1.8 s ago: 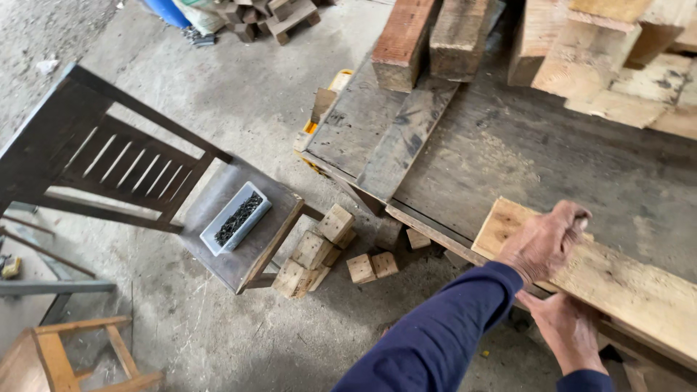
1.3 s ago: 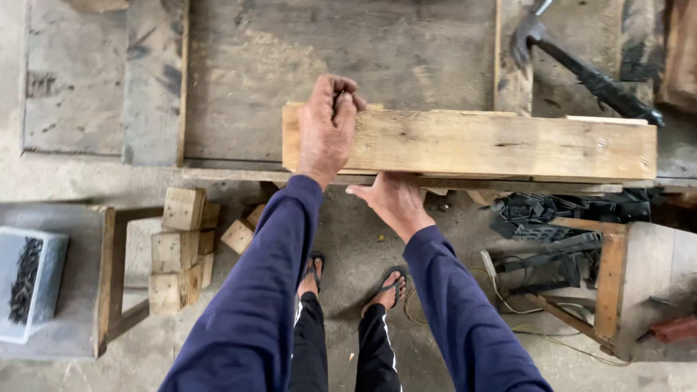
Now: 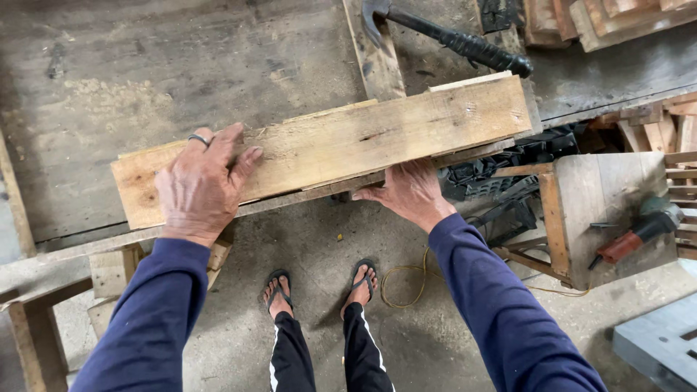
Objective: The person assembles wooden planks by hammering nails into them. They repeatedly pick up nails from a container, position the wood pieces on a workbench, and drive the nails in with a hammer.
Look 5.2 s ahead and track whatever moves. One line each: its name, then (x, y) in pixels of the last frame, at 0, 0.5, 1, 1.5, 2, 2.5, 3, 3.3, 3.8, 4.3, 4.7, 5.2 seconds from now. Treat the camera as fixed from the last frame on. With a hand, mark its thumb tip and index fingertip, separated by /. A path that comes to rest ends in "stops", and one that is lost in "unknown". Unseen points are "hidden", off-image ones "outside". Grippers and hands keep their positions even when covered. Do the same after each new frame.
left hand: (265, 151)/(237, 122) (315, 199)/(279, 116) (307, 190)/(283, 121) (308, 193)/(281, 123) (301, 192)/(280, 123) (305, 195)/(282, 120) (312, 200)/(281, 114) (266, 141)/(253, 124) (256, 135)/(257, 136) (300, 171)/(271, 118) (317, 200)/(279, 109) (314, 179)/(265, 126)
right hand: (356, 199)/(382, 144) (362, 192)/(376, 141) (362, 187)/(365, 152) (360, 184)/(366, 150) (360, 185)/(372, 144) (359, 187)/(381, 147) (363, 191)/(385, 145) (329, 260)/(345, 211) (255, 230)/(275, 194) (262, 210)/(264, 188) (260, 207)/(266, 202) (379, 202)/(418, 155)

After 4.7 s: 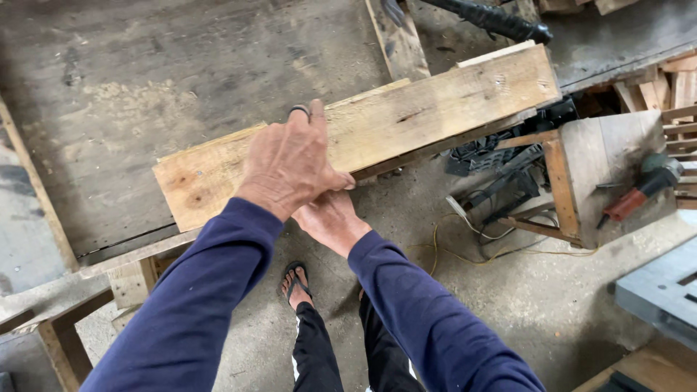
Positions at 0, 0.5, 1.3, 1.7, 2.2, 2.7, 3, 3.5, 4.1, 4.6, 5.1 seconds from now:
long wooden plank with blocks: (365, 132) (353, 137) (349, 136) (350, 137) (350, 132) (353, 139) (357, 139) (354, 138) (374, 130) (376, 131) (363, 145)
handful of nails: hidden hidden hidden hidden hidden (318, 119) (311, 113) (299, 102) (298, 107) (301, 117) (305, 129)
left hand: (355, 186)/(310, 99) (349, 166)/(297, 117) (394, 169)/(356, 86) (386, 166)/(356, 90) (393, 168)/(351, 91) (328, 116)/(322, 105) (321, 100)/(323, 103) (317, 95)/(317, 86) (316, 95)/(323, 90) (314, 94)/(320, 89) (295, 89)/(305, 88)
right hand: (291, 201)/(297, 195) (409, 184)/(444, 134) (439, 147)/(434, 135) (452, 129)/(446, 136) (434, 147)/(435, 145) (394, 182)/(415, 130) (395, 181)/(410, 134) (395, 185)/(412, 138) (318, 254)/(325, 203) (291, 212)/(302, 196) (472, 134)/(472, 122)

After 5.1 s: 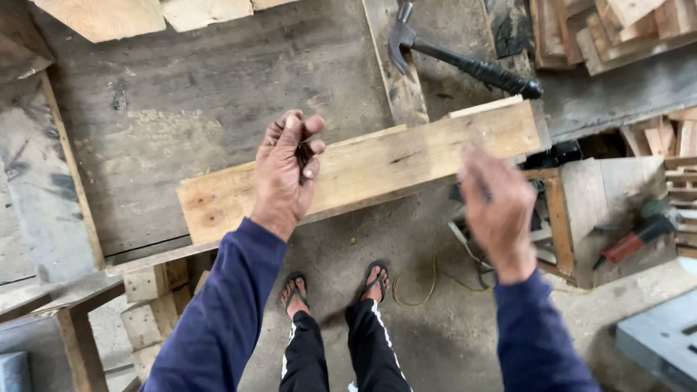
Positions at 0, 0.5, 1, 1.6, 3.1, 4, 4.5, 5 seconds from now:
long wooden plank with blocks: (363, 170) (363, 170) (363, 170) (363, 170) (366, 156) (370, 154) (366, 162) (366, 162)
black claw hammer: (457, 62) (447, 36) (560, 113) (452, 227) (682, 374) outside (467, 201) (475, 215)
handful of nails: (304, 156) (387, 186) (377, 157) hidden (358, 118) (361, 117) (360, 107) (346, 223)
left hand: (297, 120)/(306, 119) (368, 153)/(380, 153) (402, 148)/(393, 138) (416, 157)/(418, 147) (370, 117)/(369, 110) (371, 106)/(371, 110) (348, 87)/(360, 98) (326, 206)/(341, 195)
right hand: (462, 169)/(464, 157) (476, 68)/(480, 33) (545, 165)/(543, 162) (441, 266)/(439, 269) (617, 364)/(573, 311) (684, 348)/(628, 288) (447, 246)/(444, 249) (477, 249)/(477, 256)

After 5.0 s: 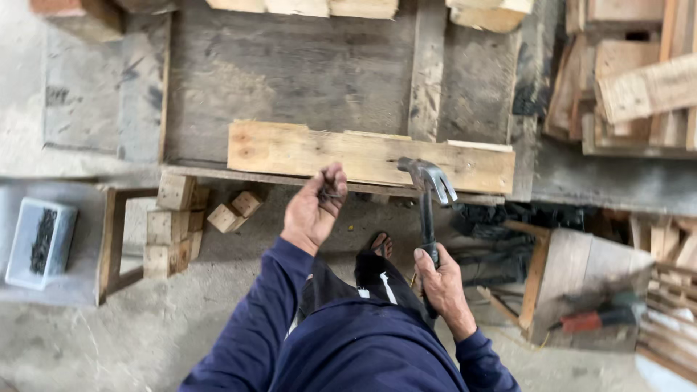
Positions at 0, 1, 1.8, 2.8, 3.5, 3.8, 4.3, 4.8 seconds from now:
long wooden plank with blocks: (370, 159) (370, 159) (370, 159) (350, 151) (352, 156) (359, 161) (347, 180) (340, 192)
black claw hammer: (427, 223) (399, 217) (414, 221) (569, 287) (404, 213) (408, 203) (452, 115) (460, 144)
left hand: (318, 174)/(332, 169) (332, 163)/(331, 171) (357, 148)/(357, 139) (298, 106)/(304, 108) (302, 105)/(308, 106) (311, 108)/(313, 107) (272, 203)/(279, 204) (296, 205)/(313, 211)
right hand: (418, 249)/(418, 257) (378, 244)/(381, 254) (376, 238)/(379, 244) (384, 220)/(381, 219) (372, 230)/(375, 240) (384, 214)/(381, 224) (436, 132)/(448, 109) (407, 191)/(427, 197)

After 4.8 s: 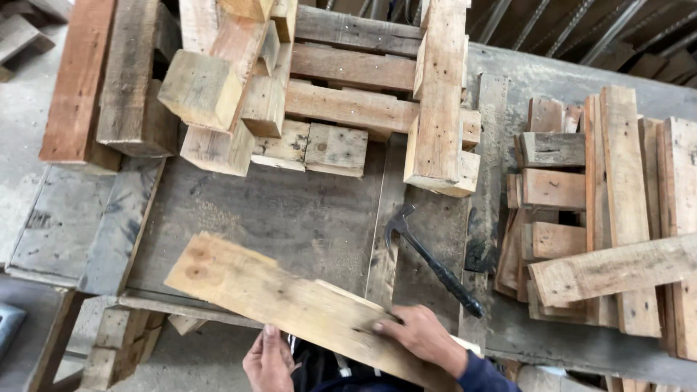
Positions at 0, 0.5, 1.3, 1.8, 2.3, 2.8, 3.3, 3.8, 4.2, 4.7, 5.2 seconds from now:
long wooden plank with blocks: (316, 313) (386, 119) (407, 75) (407, 85) (389, 120) stops
wooden block with dark stains: (281, 145) (281, 145) (281, 145) (281, 145) (279, 151) (286, 156) (271, 187) (243, 245) stops
wooden block with round knot: (335, 150) (335, 150) (335, 150) (335, 150) (328, 154) (332, 161) (319, 192) (305, 265) stops
pale wooden block: (465, 174) (465, 174) (465, 174) (465, 174) (465, 174) (465, 174) (465, 174) (465, 174) (452, 171) (482, 190) (438, 278)
left hand: (272, 325)/(287, 333) (333, 132)/(341, 125) (376, 113)/(373, 111) (357, 126)/(362, 129) (230, 192)/(231, 194) (249, 183)/(246, 177) (225, 187)/(221, 181) (186, 223)/(198, 233) (344, 248)/(354, 247) (409, 261)/(414, 263) (434, 282)/(416, 281)
right hand: (377, 325)/(396, 329) (393, 158)/(403, 153) (407, 88)/(423, 87) (364, 134)/(362, 125) (361, 184)/(382, 181) (345, 190)/(361, 186) (335, 193)/(349, 199) (384, 253)/(389, 250) (445, 191)/(458, 148) (497, 220)/(504, 165) (420, 300)/(473, 297)

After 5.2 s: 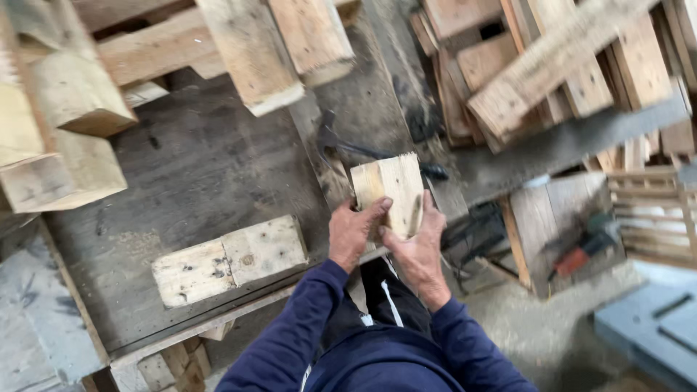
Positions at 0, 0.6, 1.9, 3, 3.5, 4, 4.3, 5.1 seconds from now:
wooden block with dark stains: (193, 273) (193, 273) (193, 273) (189, 287) (177, 315) stops
wooden block with round knot: (265, 249) (265, 249) (265, 249) (247, 269) (299, 270) (303, 265) stops
pale wooden block: (389, 196) (405, 224) (416, 222) (410, 220) (410, 220) (410, 220) (410, 220) (424, 220)
left hand: (385, 206)/(372, 208) (398, 225)/(374, 196) (418, 264)/(377, 216) (205, 301)/(178, 255) (201, 340)/(164, 290) (315, 317)/(293, 289) (393, 283)/(357, 239) (419, 243)/(392, 216)
right hand: (382, 231)/(430, 193) (446, 253)/(443, 229) (458, 247)/(436, 202) (271, 291)/(230, 250) (320, 291)/(282, 251) (353, 311)/(361, 285) (419, 252)/(426, 238) (458, 231)/(450, 218)

